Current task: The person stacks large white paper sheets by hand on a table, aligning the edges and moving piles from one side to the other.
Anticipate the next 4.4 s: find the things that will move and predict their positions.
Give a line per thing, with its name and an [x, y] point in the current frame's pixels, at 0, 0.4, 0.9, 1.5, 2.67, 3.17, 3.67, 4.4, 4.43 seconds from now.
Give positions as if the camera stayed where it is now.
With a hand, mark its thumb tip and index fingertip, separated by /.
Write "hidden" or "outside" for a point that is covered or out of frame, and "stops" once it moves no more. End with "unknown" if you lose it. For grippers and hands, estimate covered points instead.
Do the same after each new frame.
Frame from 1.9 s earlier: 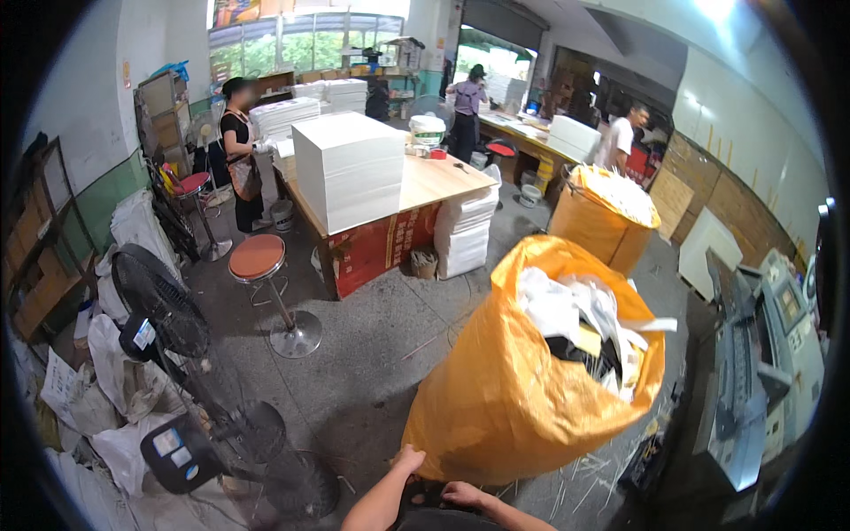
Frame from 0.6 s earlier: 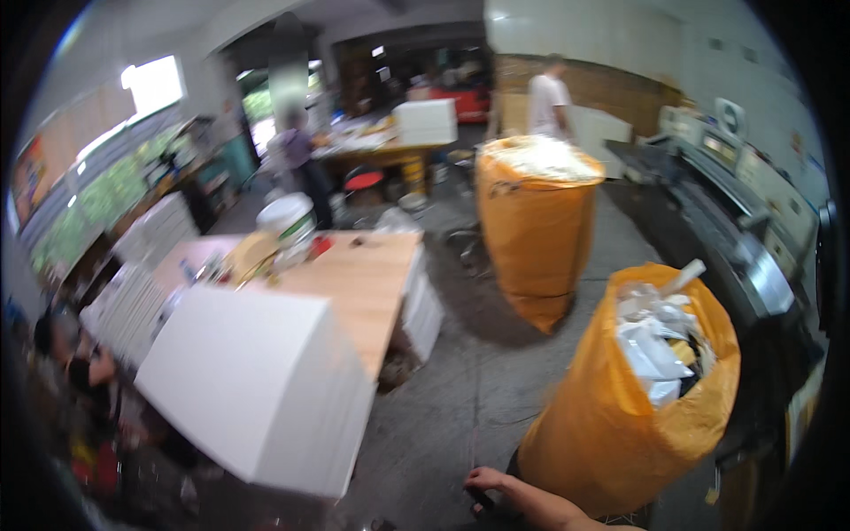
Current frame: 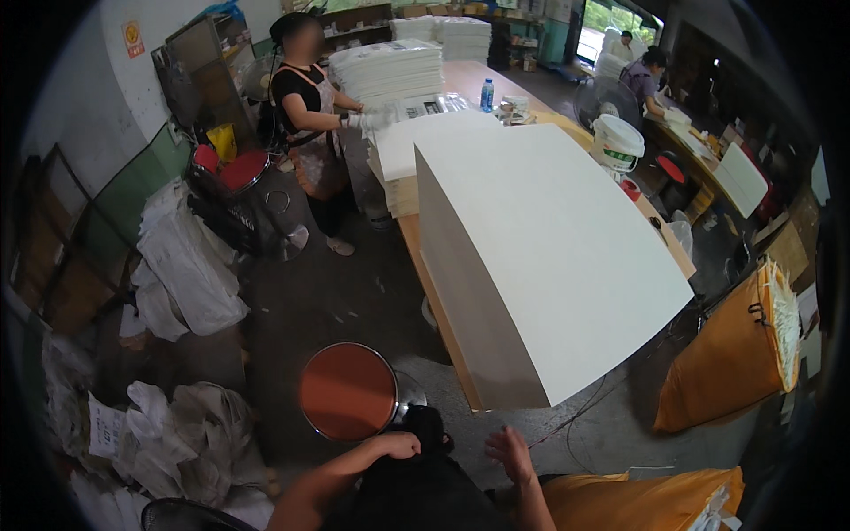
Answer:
left hand: [412, 452]/[418, 452] [372, 403]/[322, 393] [344, 399]/[349, 369] [362, 338]/[365, 329] [444, 248]/[452, 253] [413, 126]/[439, 130] [440, 151]/[456, 139] [435, 155]/[449, 142] [435, 156]/[449, 143]
right hand: [509, 429]/[500, 428] [507, 414]/[496, 411] [512, 416]/[498, 414] [511, 431]/[510, 424] [524, 444]/[527, 424] [461, 460]/[449, 461] [569, 434]/[556, 436] stops

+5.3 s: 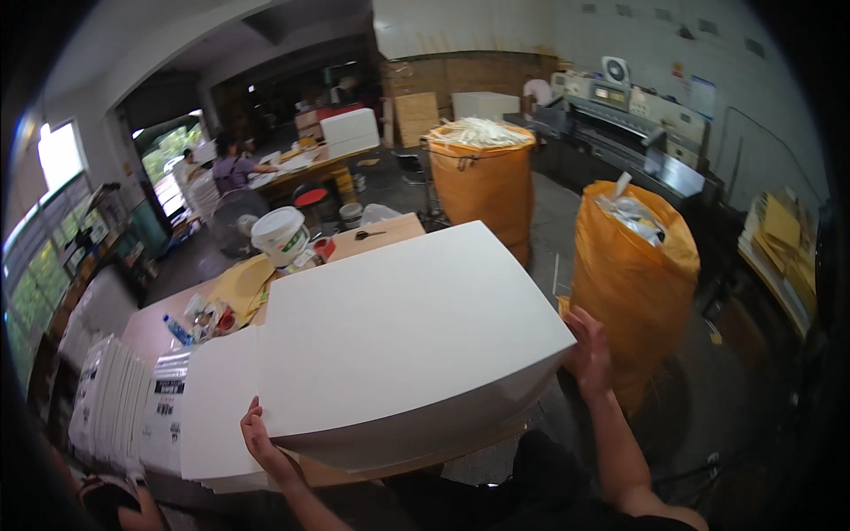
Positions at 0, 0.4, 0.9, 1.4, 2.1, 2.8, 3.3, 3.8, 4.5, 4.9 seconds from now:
bunch of large white paper sheets: [405, 329] [405, 329] [405, 329] [405, 329] [405, 329] [405, 329] [405, 329] [391, 319] [406, 319] [399, 314]
left hand: [252, 424]/[258, 408] [251, 424]/[260, 401] [243, 421]/[251, 403] [242, 418]/[249, 394] [231, 429]/[246, 400] [233, 424]/[246, 400] [439, 352]/[438, 324] [478, 351]/[480, 340] [486, 382]/[481, 336] [479, 368]/[480, 328]
right hand: [596, 327]/[576, 316] [576, 324]/[561, 309] [574, 329]/[555, 316] [570, 324]/[550, 311] [568, 323]/[552, 310] [564, 326]/[548, 312] [565, 328]/[551, 313] [561, 311]/[580, 326] [548, 279]/[556, 305] [538, 278]/[550, 307]

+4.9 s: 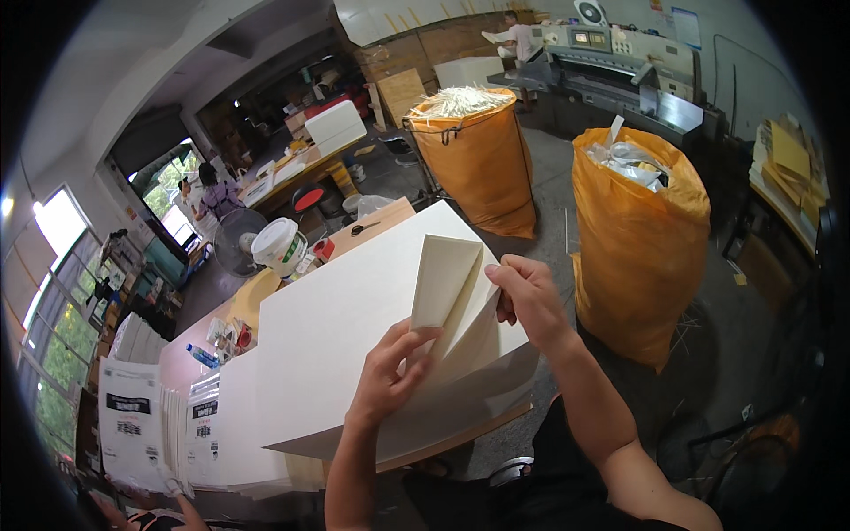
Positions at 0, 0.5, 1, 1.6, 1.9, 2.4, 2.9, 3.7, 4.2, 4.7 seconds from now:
bunch of large white paper sheets: [365, 319] [366, 317] [365, 318] [367, 320] [387, 315] [384, 310] [353, 323] [378, 308] [373, 302] [373, 301]
left hand: [441, 366]/[434, 326] [438, 361]/[427, 321] [437, 364]/[435, 323] [443, 372]/[440, 326] [445, 381]/[455, 335] [451, 358]/[448, 321] [446, 348]/[466, 318] [462, 374]/[461, 330] [439, 362]/[453, 326] [446, 376]/[456, 335]
right hand: [486, 267]/[504, 296] [486, 273]/[506, 300] [492, 270]/[507, 298] [512, 288]/[523, 306] [470, 387]/[468, 357] [486, 360]/[493, 345] [511, 290]/[534, 305] [510, 273]/[523, 298] [504, 278]/[513, 303] [504, 278]/[514, 302]

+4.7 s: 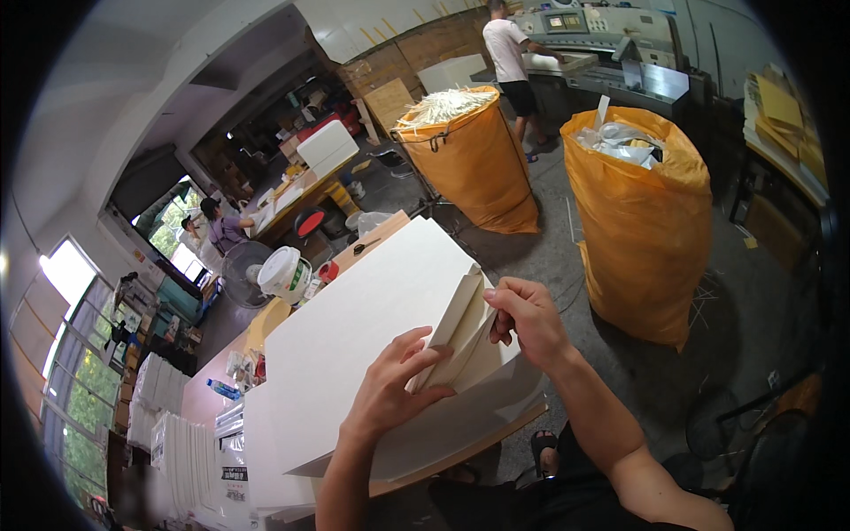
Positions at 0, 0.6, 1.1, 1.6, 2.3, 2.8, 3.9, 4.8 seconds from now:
left hand: [445, 392]/[448, 352] [435, 376]/[444, 346] [437, 378]/[443, 344] [444, 389]/[448, 347] [454, 392]/[470, 350] [450, 368]/[439, 317] [450, 384]/[455, 338] [446, 380]/[455, 340]
right hand: [488, 290]/[501, 314] [481, 292]/[495, 317] [483, 295]/[497, 319] [510, 302]/[523, 319] [472, 402]/[469, 364] [522, 338]/[540, 340] [492, 294]/[504, 318] [497, 295]/[510, 319]

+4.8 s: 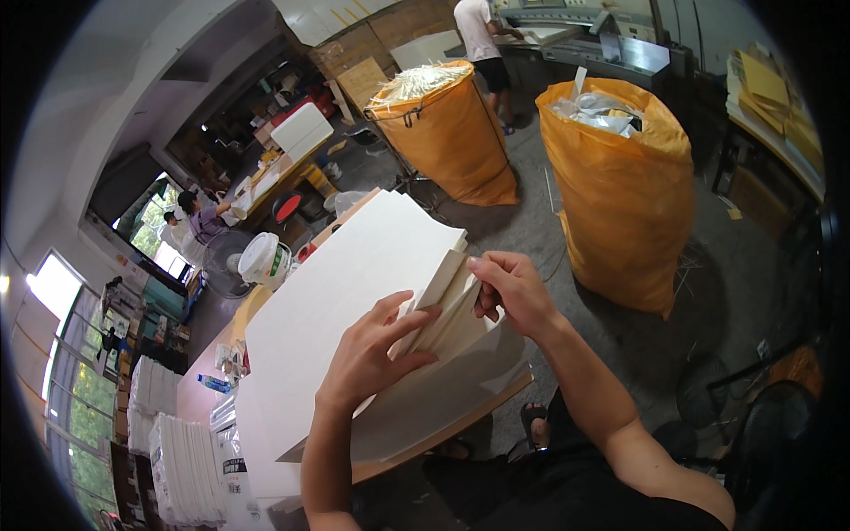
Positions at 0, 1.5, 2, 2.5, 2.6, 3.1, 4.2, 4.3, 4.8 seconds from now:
left hand: [426, 354]/[432, 312] [430, 359]/[436, 313] [440, 345]/[431, 290] [422, 325]/[436, 283] [417, 325]/[443, 302] [444, 358]/[445, 309] [439, 359]/[446, 312] [433, 351]/[445, 311] [437, 358]/[443, 314]
right hand: [472, 263]/[487, 287] [480, 312]/[495, 308] [464, 355]/[459, 330] [476, 284]/[500, 295] [475, 271]/[491, 293] stops

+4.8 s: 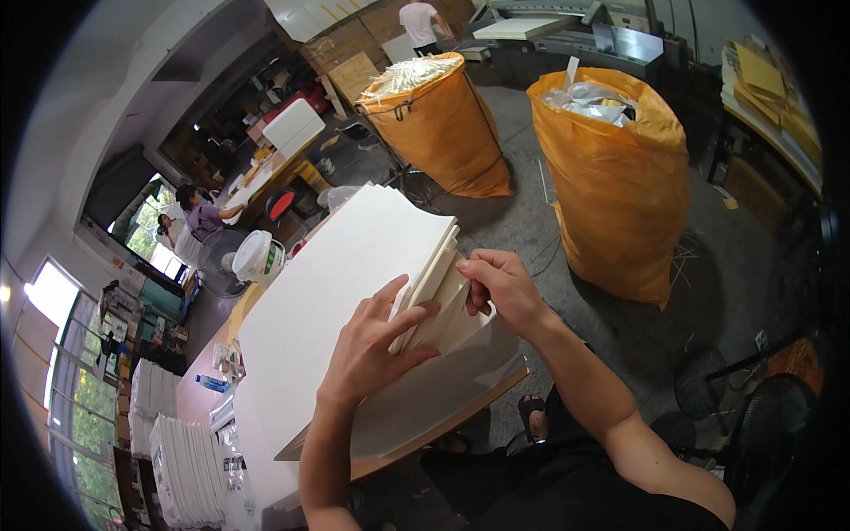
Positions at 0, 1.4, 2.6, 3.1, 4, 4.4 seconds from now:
bunch of large white paper sheets: [345, 295] [339, 304] [359, 336] [348, 340] [198, 437] [236, 430]
left hand: [427, 353]/[432, 309] [398, 358]/[390, 314] [295, 470]/[325, 442] [322, 440]/[330, 423] outside/[253, 516] [287, 493]/[280, 484]
right hand: [460, 262]/[475, 286] [444, 383]/[445, 333] [452, 365]/[447, 335] [469, 360]/[472, 321] [249, 458]/[246, 430] [273, 438]/[283, 426]

